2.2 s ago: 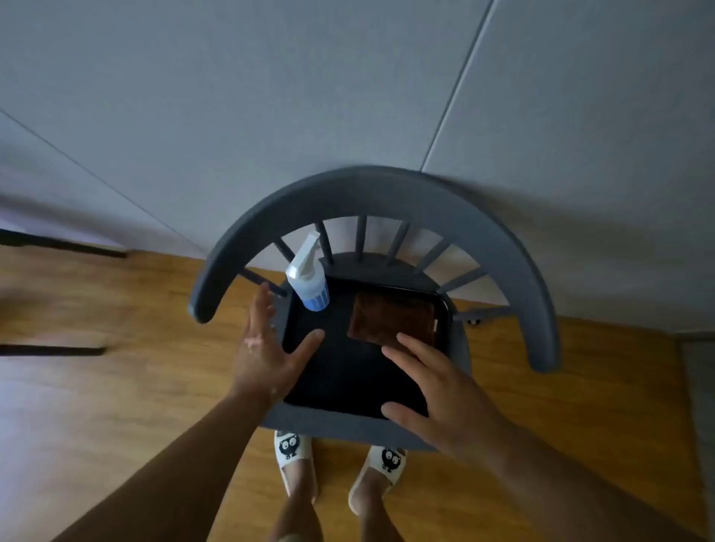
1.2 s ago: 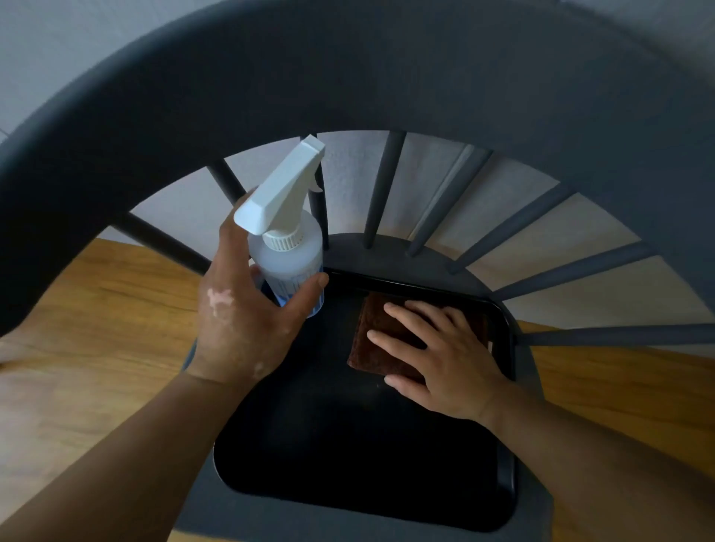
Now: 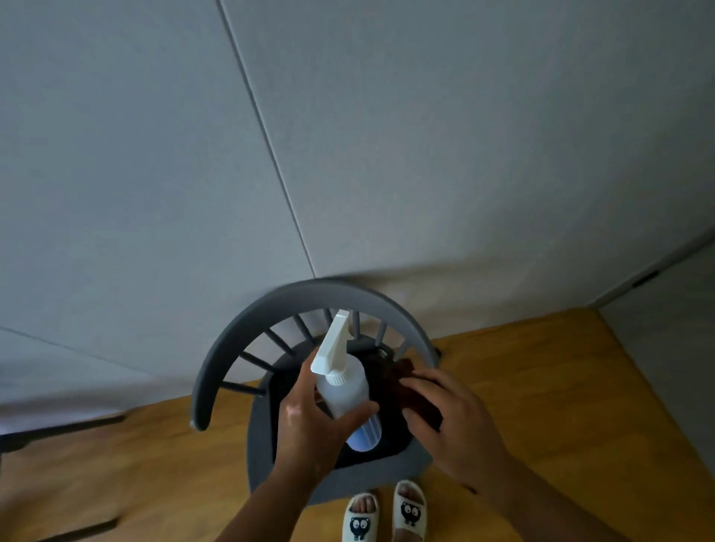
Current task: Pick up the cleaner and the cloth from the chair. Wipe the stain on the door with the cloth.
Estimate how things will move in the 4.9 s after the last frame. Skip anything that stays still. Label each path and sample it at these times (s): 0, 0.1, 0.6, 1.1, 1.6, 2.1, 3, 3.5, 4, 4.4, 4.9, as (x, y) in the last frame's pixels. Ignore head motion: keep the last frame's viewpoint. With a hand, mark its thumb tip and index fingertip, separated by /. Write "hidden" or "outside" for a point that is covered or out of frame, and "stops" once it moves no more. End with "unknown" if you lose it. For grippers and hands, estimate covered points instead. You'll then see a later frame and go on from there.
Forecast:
spray bottle with blue label and white trigger: (346, 391) (369, 401) (619, 413) outside hidden hidden hidden hidden hidden hidden hidden
dark brown cloth: (413, 397) (434, 411) (653, 460) outside outside hidden hidden hidden hidden hidden hidden
left hand: (378, 414)/(333, 350) (398, 421)/(355, 359) (610, 426)/(600, 350) outside outside unknown
right hand: (406, 409)/(399, 378) (428, 422)/(420, 384) (643, 461)/(636, 407) outside outside unknown

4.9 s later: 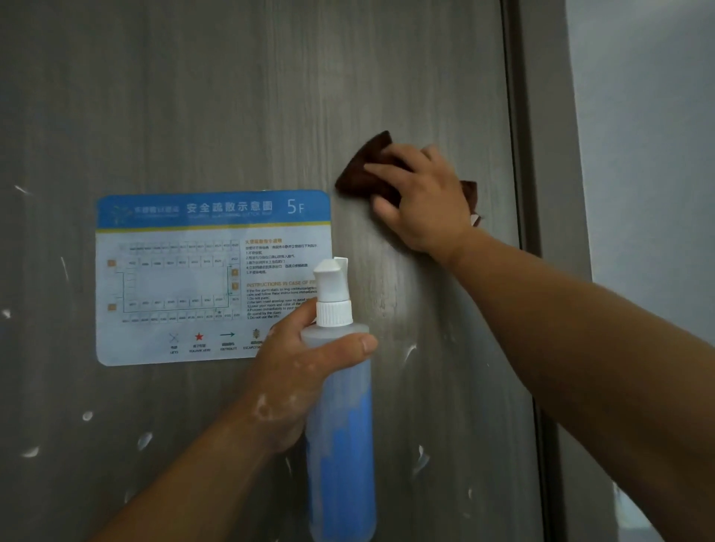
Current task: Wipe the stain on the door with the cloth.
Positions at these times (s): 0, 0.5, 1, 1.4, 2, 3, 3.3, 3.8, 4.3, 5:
spray bottle with blue label and white trigger: (340, 408) (364, 423) (384, 434) (399, 436) (388, 480) (347, 496) (343, 488) (343, 487) (338, 527) (363, 532)
dark brown cloth: (397, 184) (421, 228) (449, 320) (459, 177) (454, 190) (422, 322) (424, 252) (424, 205) (425, 337) (460, 290)
left hand: (373, 346)/(361, 311) (402, 371)/(389, 339) (416, 386)/(404, 339) (431, 392)/(418, 343) (425, 436)/(413, 380) (380, 446)/(372, 391) (372, 440)/(368, 391) (374, 440)/(365, 385) (375, 478)/(366, 416) (400, 501)/(388, 423)
right hand: (375, 196)/(372, 165) (401, 242)/(391, 209) (429, 339)/(417, 306) (435, 190)/(433, 158) (428, 204)/(428, 171) (399, 344)/(387, 309) (404, 267)/(403, 232) (406, 219)/(402, 182) (406, 361)/(394, 327) (430, 291)/(448, 255)

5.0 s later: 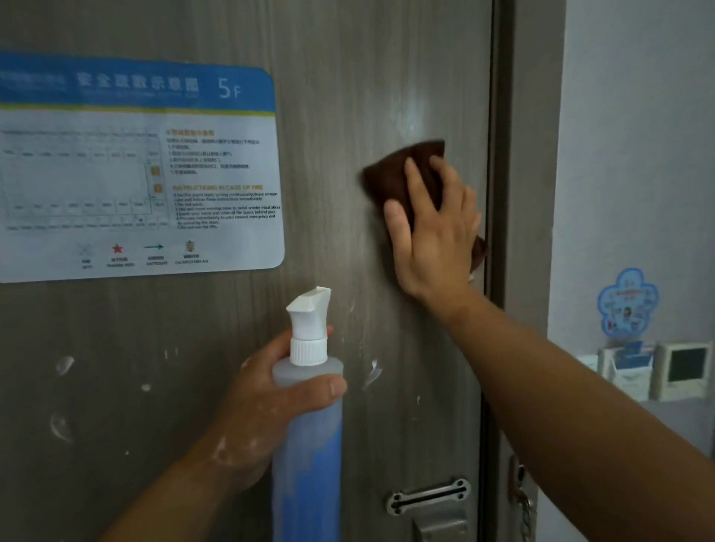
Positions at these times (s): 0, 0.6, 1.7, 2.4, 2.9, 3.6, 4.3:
spray bottle with blue label and white trigger: (307, 434) (317, 420) (342, 513) (309, 518) (298, 523) (341, 540) (371, 540)
dark brown cloth: (421, 201) (423, 221) (446, 209) (386, 343) (399, 228) (438, 300) (441, 377)
left hand: (346, 402)/(338, 333) (350, 398)/(342, 337) (377, 491)/(371, 420) (338, 493)/(332, 425) (330, 495)/(328, 418) (376, 516)/(367, 439) (410, 521)/(394, 442)
right hand: (390, 200)/(411, 162) (369, 232)/(402, 171) (399, 193)/(437, 146) (334, 359)/(367, 297) (343, 225)/(392, 175) (392, 308)/(433, 258) (400, 380)/(432, 330)

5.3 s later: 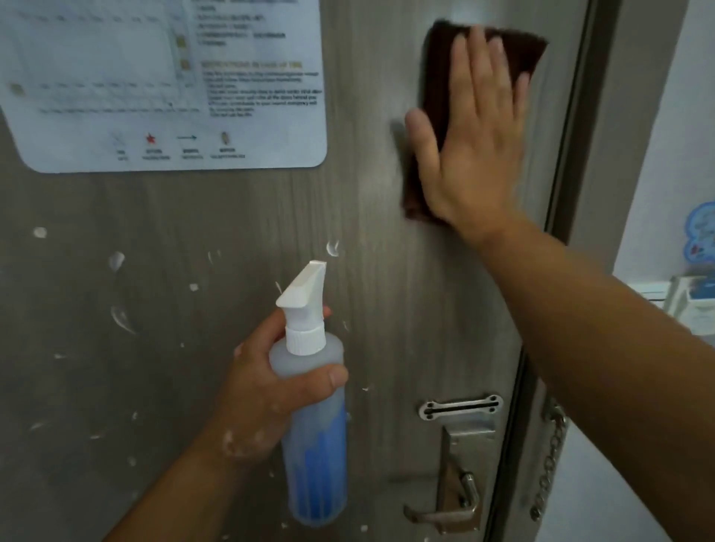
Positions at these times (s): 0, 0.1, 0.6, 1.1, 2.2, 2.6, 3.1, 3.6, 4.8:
spray bottle with blue label and white trigger: (311, 400) (298, 398) (255, 450) (227, 464) (176, 478) (193, 485) (155, 478) (123, 424) (24, 457)
dark brown cloth: (469, 121) (457, 102) (373, 210) (360, 316) (350, 322) (324, 333) (312, 284) (288, 236) (360, 257)
left hand: (346, 386)/(330, 320) (329, 383)/(317, 316) (283, 428)/(286, 351) (255, 455)/(268, 371) (209, 448)/(223, 355) (226, 461)/(234, 377) (179, 458)/(199, 361) (143, 383)/(169, 307) (46, 433)/(81, 341)
right hand: (423, 106)/(478, 43) (403, 84)/(465, 19) (319, 222)/(351, 152) (323, 338)/(329, 277) (315, 355)/(314, 294) (294, 368)/(284, 308) (275, 319)/(277, 248) (245, 269)/(243, 188) (322, 285)/(328, 214)

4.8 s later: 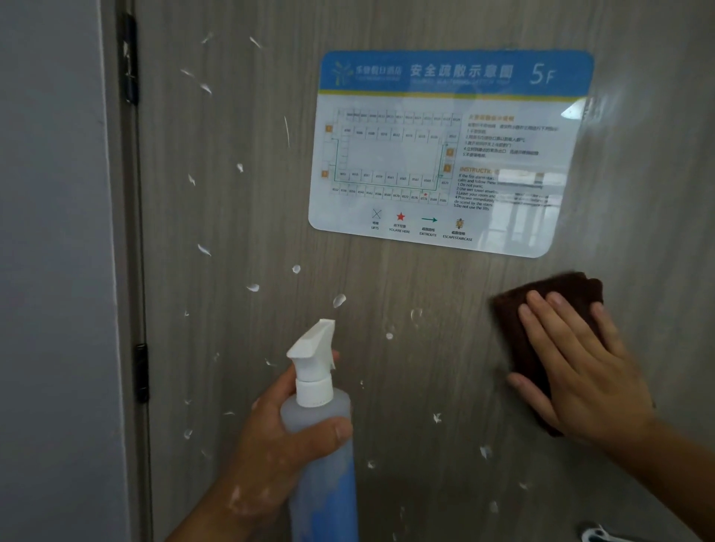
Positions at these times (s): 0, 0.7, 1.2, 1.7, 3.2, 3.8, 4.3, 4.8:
spray bottle with blue label and white trigger: (320, 456) (263, 405) (200, 412) (165, 385) (278, 406) (273, 413) (223, 426) (215, 436)
dark brown cloth: (562, 349) (558, 349) (544, 344) (533, 345) (512, 336) (411, 305) (353, 295) (469, 324)
left hand: (355, 446)/(342, 368) (288, 364)/(282, 316) (221, 370)/(225, 328) (185, 342)/(183, 291) (307, 393)/(314, 339) (293, 405)/(303, 344) (237, 438)/(255, 357) (231, 438)/(252, 360)
right hand: (510, 365)/(531, 300) (513, 365)/(533, 299) (504, 367)/(521, 305) (481, 365)/(498, 297) (474, 364)/(480, 293) (374, 339)/(375, 271) (308, 331)/(313, 263) (431, 357)/(428, 287)

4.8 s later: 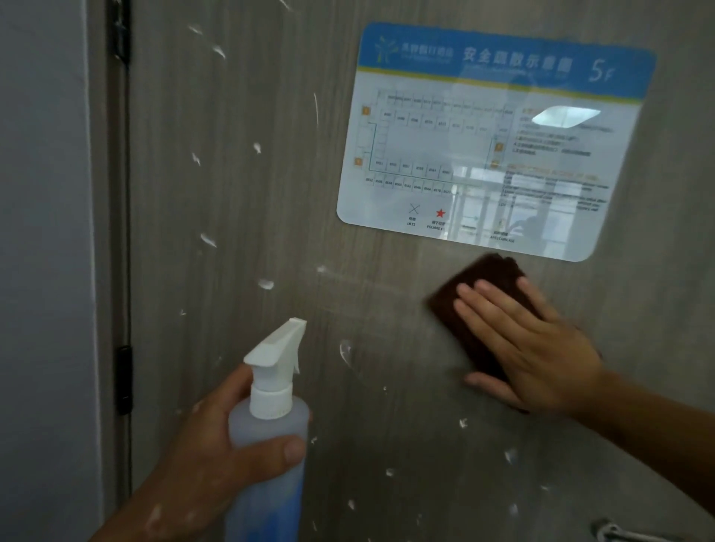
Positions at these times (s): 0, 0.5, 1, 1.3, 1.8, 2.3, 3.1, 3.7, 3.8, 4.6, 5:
spray bottle with blue label and white trigger: (267, 469) (304, 416) (237, 393) (194, 376) (190, 381) (122, 367) (64, 376) (61, 366) (45, 377) (23, 369) (61, 271)
dark brown cloth: (505, 329) (466, 324) (349, 295) (297, 280) (440, 319) (272, 222) (267, 293) (233, 281) (246, 360) (260, 227) (277, 320)
left hand: (297, 475)/(292, 374) (342, 396)/(321, 332) (260, 389)/(266, 323) (192, 385)/(235, 314) (206, 376)/(237, 315) (117, 368)/(172, 306) (78, 356)/(135, 292) (65, 346)/(137, 293) (41, 362)/(125, 289) (35, 360)/(105, 284) (68, 210)/(134, 180)
right hand: (461, 362)/(462, 289) (412, 353)/(421, 280) (299, 327)/(311, 256) (259, 307)/(267, 243) (387, 344)/(411, 275) (217, 234)/(251, 169) (219, 312)/(245, 250) (187, 306)/(198, 247) (205, 392)/(203, 338) (213, 236)/(236, 172) (225, 342)/(242, 282)

